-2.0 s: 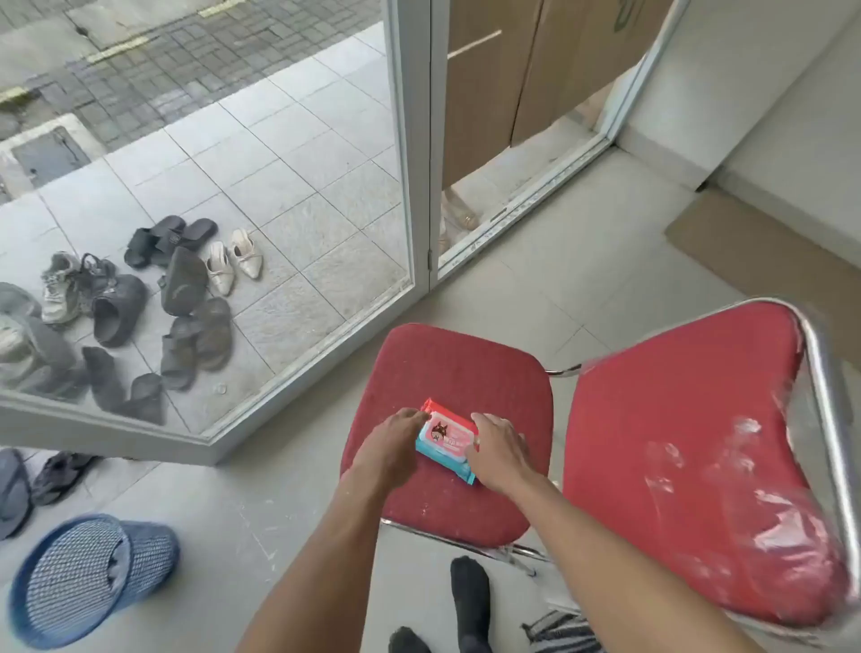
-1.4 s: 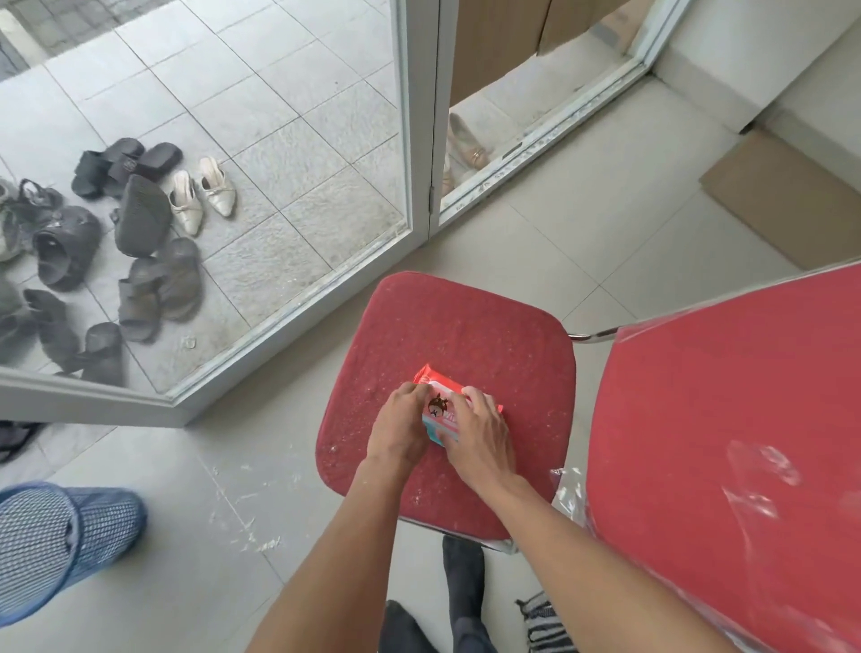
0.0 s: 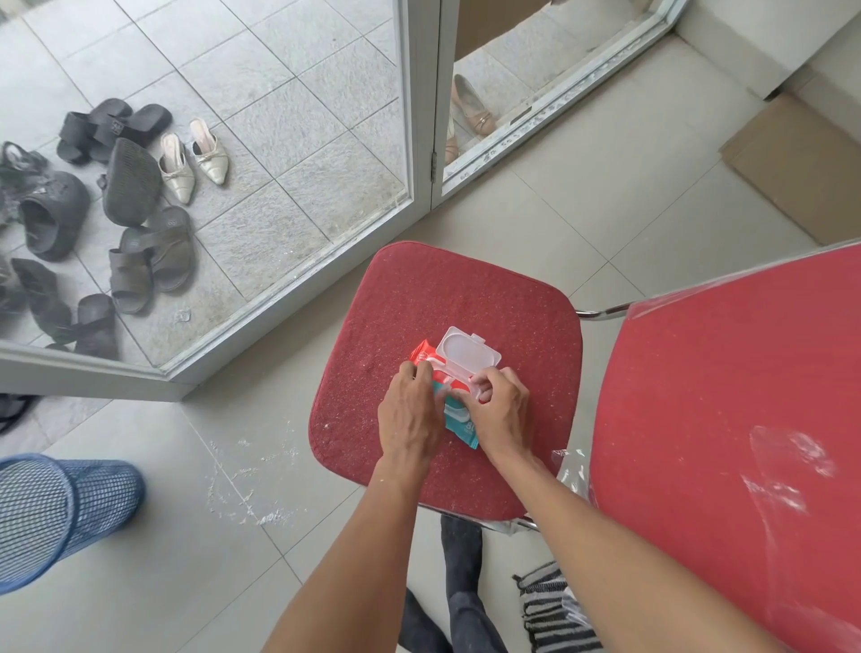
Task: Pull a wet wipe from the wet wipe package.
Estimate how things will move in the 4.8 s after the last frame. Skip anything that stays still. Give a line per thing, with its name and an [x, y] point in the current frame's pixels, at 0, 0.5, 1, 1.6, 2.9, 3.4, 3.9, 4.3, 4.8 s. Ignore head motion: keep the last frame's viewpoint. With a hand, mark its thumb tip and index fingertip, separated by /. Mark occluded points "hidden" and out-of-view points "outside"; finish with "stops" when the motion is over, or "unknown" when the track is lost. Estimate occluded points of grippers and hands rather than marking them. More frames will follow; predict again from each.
white wet wipe: hidden hidden hidden hidden [510, 367] [539, 388] [510, 386] [464, 422] [443, 437]
left hand: [447, 384]/[429, 382] [420, 379]/[420, 394] [434, 389]/[429, 383] [445, 402]/[441, 366] [450, 403]/[435, 369] [461, 449]/[447, 384] [460, 454]/[456, 389] [397, 439]/[385, 374] [431, 455]/[443, 398]
right hand: [453, 394]/[473, 389] [445, 385]/[446, 390] [447, 386]/[457, 395] [447, 398]/[462, 404] [536, 370]/[535, 363] [558, 388]/[555, 384] [524, 365]/[529, 357] [480, 392]/[468, 380] [448, 444]/[455, 395]

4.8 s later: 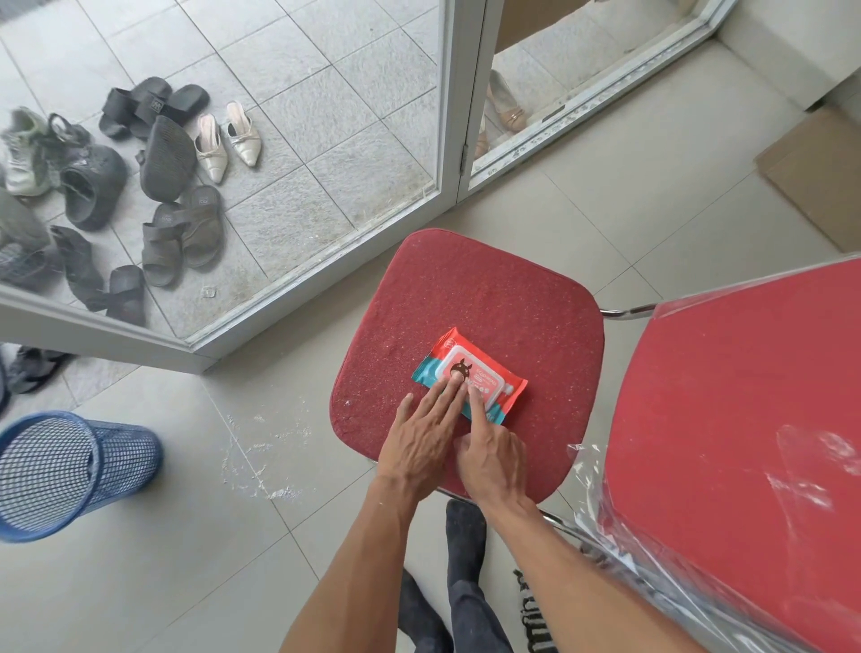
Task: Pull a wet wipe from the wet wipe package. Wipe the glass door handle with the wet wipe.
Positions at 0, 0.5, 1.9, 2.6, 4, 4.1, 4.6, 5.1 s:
white wet wipe: [463, 419] [442, 433] hidden hidden hidden hidden hidden hidden
left hand: [448, 438]/[464, 383] [435, 396]/[438, 387] unknown
right hand: [466, 428]/[476, 381] [457, 404]/[458, 388] unknown

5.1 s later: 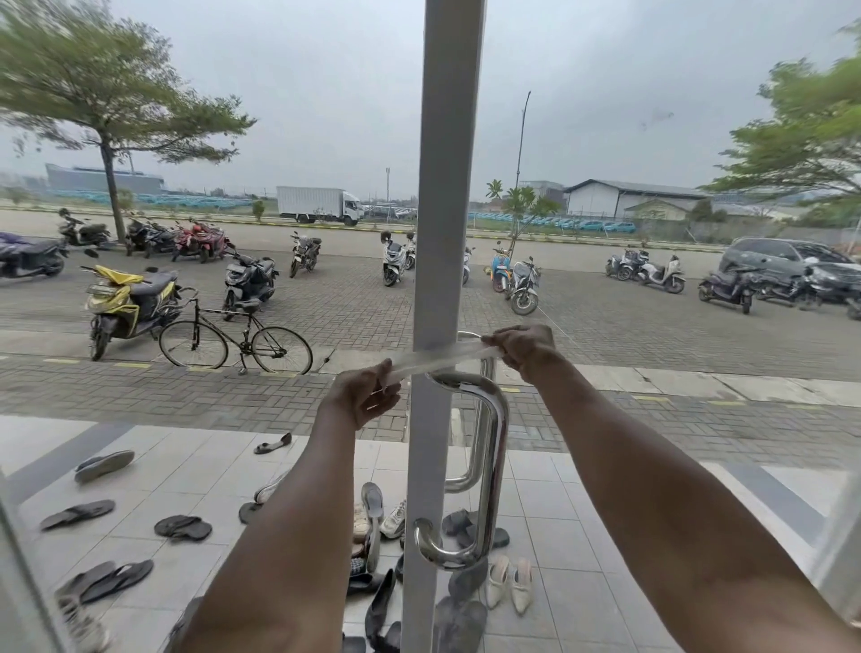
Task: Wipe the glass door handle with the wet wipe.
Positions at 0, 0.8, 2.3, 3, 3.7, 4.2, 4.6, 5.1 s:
white wet wipe: [439, 358] [438, 377] [439, 373] [442, 382] [453, 383] [446, 388] [469, 400] [487, 407]
left hand: [394, 365]/[396, 377] [425, 382]/[423, 371] [417, 379]/[437, 370] [424, 368]/[437, 368] [422, 368]/[441, 364] [421, 373]/[438, 371] [433, 382]/[451, 373] [450, 387]/[456, 378]
right hand: [481, 344]/[488, 343] [426, 363]/[443, 367] [434, 377]/[445, 374] [443, 382]/[439, 369] [466, 392]/[466, 377] [448, 390]/[453, 376] [476, 399]/[487, 387] [489, 411]/[501, 404]

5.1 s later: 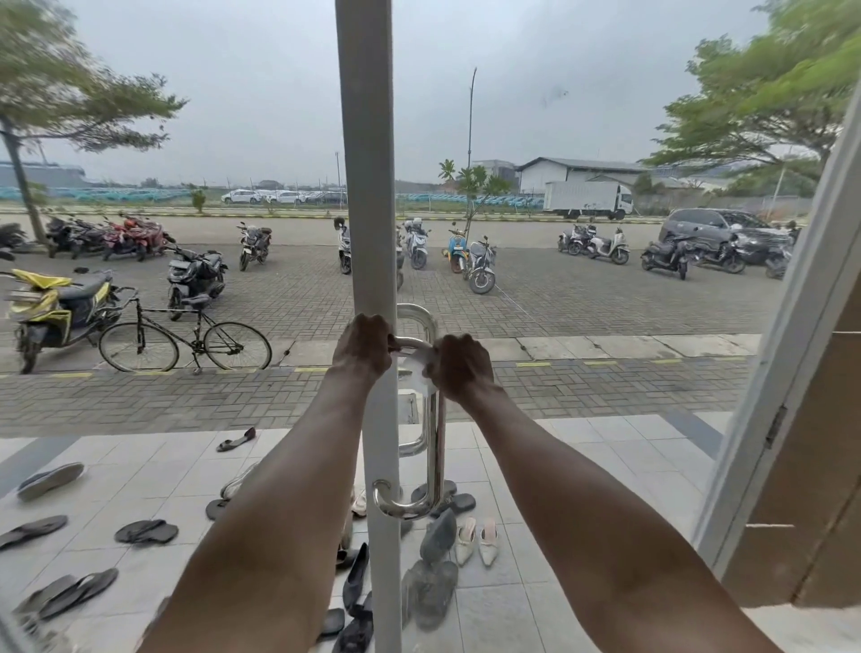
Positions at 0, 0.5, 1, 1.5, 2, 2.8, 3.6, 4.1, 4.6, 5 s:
white wet wipe: [424, 366] [410, 358] [412, 355] [413, 363] [424, 376] [421, 377] [434, 383] [432, 384] [436, 413] [432, 434]
left hand: [387, 350]/[394, 342] [390, 345]/[398, 341] [400, 345]/[398, 334] [405, 347]/[400, 342] [401, 350]/[402, 342] [402, 352]/[400, 341] [402, 362]/[416, 333] [406, 367]/[414, 347] [407, 374]/[412, 341] [409, 382]/[412, 342]
right hand: [426, 369]/[437, 362] [413, 359]/[422, 352] [415, 354]/[422, 353] [415, 356]/[423, 350] [421, 369]/[437, 367] [430, 363]/[433, 364] [433, 377]/[438, 386] [441, 373]/[439, 378] [449, 407]/[439, 419] [430, 434]/[433, 438]

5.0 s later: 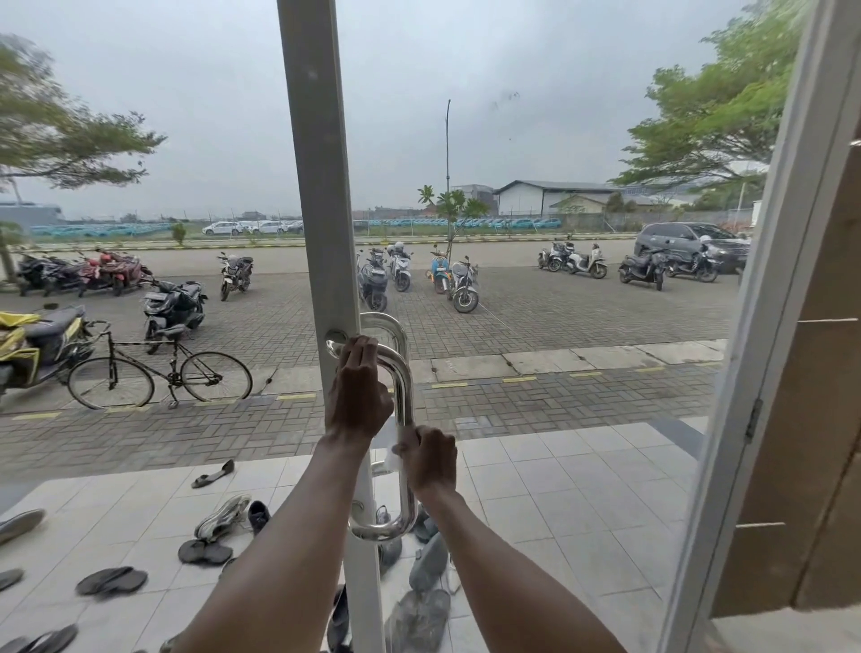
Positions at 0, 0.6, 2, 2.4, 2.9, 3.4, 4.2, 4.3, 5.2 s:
white wet wipe: [401, 446] [400, 449] [397, 458] [400, 491] [398, 475] [405, 506] [405, 514] [405, 508] [408, 520]
left hand: [370, 389]/[373, 347] [370, 392]/[371, 345] [367, 395]/[370, 345] [368, 394]/[370, 344] [363, 417]/[367, 350] [383, 472]/[387, 411] [391, 534]/[388, 522] [400, 528]/[398, 525] [407, 515]/[410, 524]
right hand: [398, 445]/[402, 450] [396, 450]/[405, 451] [394, 453]/[403, 460] [398, 485]/[402, 492] [407, 464]/[408, 476] [401, 499]/[410, 503] [409, 510]/[407, 519] [414, 500]/[411, 509] [398, 486]/[411, 471]

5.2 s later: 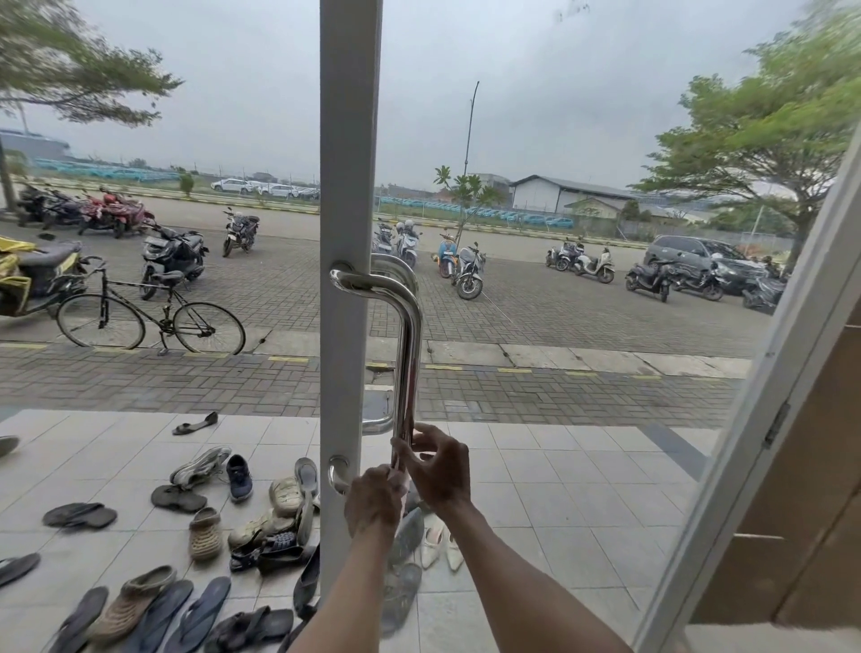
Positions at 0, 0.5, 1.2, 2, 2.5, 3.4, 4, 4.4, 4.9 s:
white wet wipe: [398, 481] [391, 478] [395, 508] [344, 474] [346, 474] [332, 455] [331, 474] [333, 473] [319, 466]
left hand: [398, 474]/[400, 485] [389, 480]/[392, 472] [375, 494]/[388, 489] [340, 484]/[349, 479] [338, 483]/[350, 475] [335, 480]/[339, 467] [348, 481]/[348, 474] [350, 477]/[323, 479] [335, 459]/[313, 463]
right hand: [393, 441]/[409, 428] [388, 438]/[401, 437] stops

